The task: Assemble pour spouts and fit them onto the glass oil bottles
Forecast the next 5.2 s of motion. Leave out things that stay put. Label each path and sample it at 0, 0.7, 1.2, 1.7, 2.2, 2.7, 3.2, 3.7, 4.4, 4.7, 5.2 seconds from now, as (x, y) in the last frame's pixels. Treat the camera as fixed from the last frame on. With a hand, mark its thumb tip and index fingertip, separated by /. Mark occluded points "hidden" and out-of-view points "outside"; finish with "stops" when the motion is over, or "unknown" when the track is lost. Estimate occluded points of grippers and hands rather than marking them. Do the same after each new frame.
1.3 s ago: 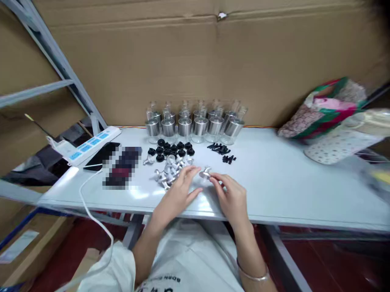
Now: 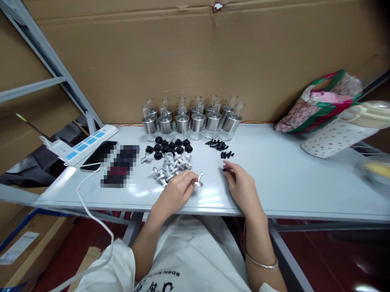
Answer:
silver pour spout: (199, 180) (197, 175) (199, 175) (202, 176) (203, 178) (204, 178) (205, 179) (205, 178) (204, 178) (207, 178) (211, 178)
small black spout tip: (225, 170) (215, 172) (206, 173) (209, 173) (212, 172) (212, 172) (214, 173) (212, 172) (209, 173) (215, 173) (216, 173)
left hand: (190, 184)/(197, 184) (190, 179)/(196, 176) (191, 179)/(197, 177) (198, 181)/(202, 178) (197, 180)/(202, 178) (198, 181)/(204, 178) (198, 182)/(204, 180) (199, 182)/(205, 180) (199, 182)/(203, 181) (204, 186)/(208, 181) (209, 192)/(211, 179)
right hand: (227, 172)/(221, 163) (216, 174)/(214, 171) (206, 175)/(207, 171) (211, 174)/(209, 171) (212, 174)/(214, 169) (213, 175)/(212, 173) (212, 174)/(215, 173) (213, 174)/(213, 172) (209, 177)/(210, 176) (211, 174)/(216, 176) (217, 174)/(222, 177)

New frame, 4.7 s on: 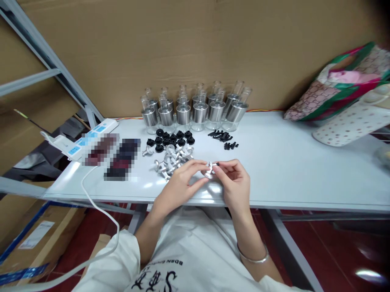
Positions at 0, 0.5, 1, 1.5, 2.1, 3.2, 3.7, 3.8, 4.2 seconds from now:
silver pour spout: (210, 170) (214, 170) (213, 168) (214, 163) (215, 163) (214, 166) stops
small black spout tip: (218, 165) (220, 165) (222, 164) (225, 163) (226, 163) hidden hidden hidden hidden
black ribbed stopper: hidden hidden hidden hidden (163, 139) (204, 165) stops
left hand: (206, 178)/(210, 173) (212, 184)/(213, 171) (200, 170)/(203, 160) (156, 132)/(159, 129) (165, 138)/(165, 138) (201, 171)/(202, 162) stops
right hand: (214, 166)/(219, 167) (220, 165)/(226, 169) (219, 165)/(226, 163) (220, 164)/(220, 159) (222, 164)/(222, 159) (217, 167)/(220, 163) (216, 169)/(217, 165) (217, 167)/(223, 161) (216, 168)/(221, 165)

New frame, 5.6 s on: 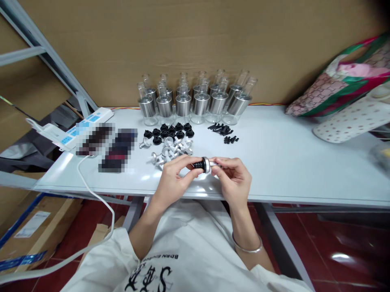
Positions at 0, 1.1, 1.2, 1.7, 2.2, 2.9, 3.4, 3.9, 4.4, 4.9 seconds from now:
silver pour spout: (209, 165) (208, 156) (208, 157) (207, 157) (204, 163) (202, 158) (205, 156) (207, 156) (209, 155) (206, 157)
black ribbed stopper: (200, 165) (207, 161) (207, 162) (207, 163) (204, 169) (202, 164) (205, 164) (207, 162) (207, 164) (204, 167)
left hand: (201, 169)/(203, 162) (205, 166)/(201, 163) (203, 165)/(201, 163) (204, 167)/(198, 168) (200, 174)/(188, 171) (200, 166)/(187, 158) (204, 168)/(194, 158) (204, 169)/(203, 157) (204, 171)/(209, 157) (208, 173)/(206, 162)
right hand: (213, 166)/(216, 166) (210, 164)/(204, 152) (210, 164)/(204, 155) (208, 166)/(205, 156) (206, 175)/(199, 164) (204, 167)/(202, 158) (205, 169)/(204, 157) (206, 168)/(210, 158) (206, 169)/(210, 161) (208, 168)/(207, 165)

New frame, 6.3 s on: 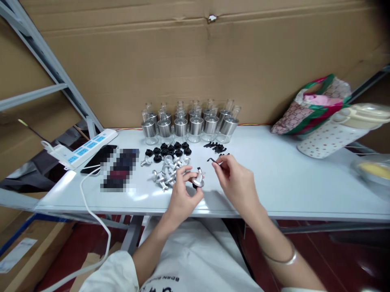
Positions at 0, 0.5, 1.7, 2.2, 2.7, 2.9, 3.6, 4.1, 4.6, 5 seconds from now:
silver pour spout: (199, 178) (200, 183) (198, 182) (197, 182) (193, 182) (193, 181) (196, 185) (205, 171) hidden hidden
small black spout tip: (199, 169) (199, 174) (197, 172) (195, 172) (189, 174) (190, 172) (191, 177) hidden hidden hidden
black ribbed stopper: (196, 186) (197, 192) (196, 191) (195, 191) (193, 191) (193, 190) (196, 194) hidden hidden hidden
black spout flip lid: (211, 161) (206, 169) (201, 174) (199, 174) (192, 170) (193, 170) (195, 174) (206, 162) hidden hidden
glass oil bottle with steel sleeve: (229, 127) (229, 127) (229, 127) (229, 127) (229, 127) (229, 127) (229, 127) (229, 127) (227, 126) (242, 118)
left hand: (198, 188)/(192, 170) (200, 195)/(195, 162) (198, 192)/(198, 169) (197, 192)/(196, 171) (199, 187)/(184, 159) (198, 188)/(190, 163) (204, 192)/(192, 173) (202, 187)/(199, 163) (204, 189)/(210, 182) (202, 188)/(200, 167)
right hand: (214, 164)/(215, 165) (211, 176)/(208, 172) (207, 181)/(203, 179) (205, 183)/(203, 184) (201, 192)/(198, 188) (202, 191)/(198, 187) (200, 189)/(205, 193) (208, 168)/(211, 164) (231, 111)/(238, 110) (248, 103)/(253, 107)

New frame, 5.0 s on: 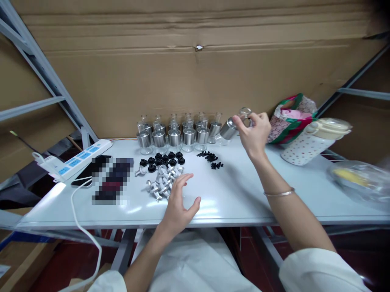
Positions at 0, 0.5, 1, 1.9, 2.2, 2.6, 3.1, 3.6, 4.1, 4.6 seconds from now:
silver pour spout: hidden hidden hidden (206, 148) (207, 147) (208, 148) (206, 149) (205, 151) (208, 153) (208, 156)
black ribbed stopper: hidden hidden hidden (202, 157) (203, 158) (203, 159) (203, 161) (203, 163) (205, 166) (206, 167)
black spout flip lid: hidden hidden hidden (207, 141) (208, 142) (209, 143) (207, 144) (205, 145) (208, 147) (209, 149)
glass oil bottle with steel sleeve: (230, 130) (203, 189) stops
left hand: (195, 197)/(192, 177) (211, 220)/(194, 182) (205, 218)/(213, 198) (206, 218)/(213, 199) (206, 219)/(212, 198) (206, 219)/(211, 197) (207, 219)/(210, 196) (208, 219)/(212, 197) (206, 219)/(213, 199) (205, 220)/(215, 201)
right hand: (233, 117)/(239, 120) (199, 170)/(205, 175) (199, 170)/(200, 171) (208, 150)/(197, 150) (200, 163)/(197, 153) (194, 171)/(197, 153) unknown

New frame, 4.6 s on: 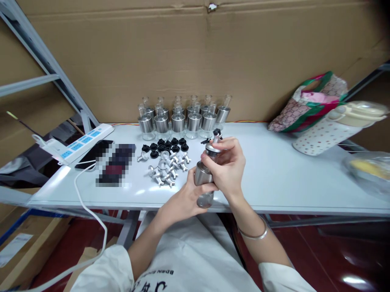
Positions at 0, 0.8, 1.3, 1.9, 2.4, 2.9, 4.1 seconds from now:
silver pour spout: (216, 140) (267, 86) (244, 102) (236, 102) stops
black ribbed stopper: (212, 152) (257, 105) (240, 108) (233, 108) stops
black spout flip lid: (218, 132) (278, 69) (247, 96) (239, 95) stops
glass oil bottle with steel sleeve: (205, 178) (233, 135) (228, 123) stops
silver pour spout: hidden (185, 159) (185, 159) (185, 159) (186, 159) (202, 170) (203, 171)
left hand: (207, 206)/(218, 188) (209, 200)/(202, 162) (214, 217)/(218, 193) (213, 215)/(217, 192) (214, 215)/(218, 194) (202, 182)/(190, 161) (201, 183)/(207, 173)
right hand: (204, 153)/(213, 150) (243, 109)/(256, 99) (234, 110)/(240, 103) (205, 137)/(203, 139) (191, 160)/(191, 162) (210, 173)/(210, 173) (202, 166)/(202, 166)

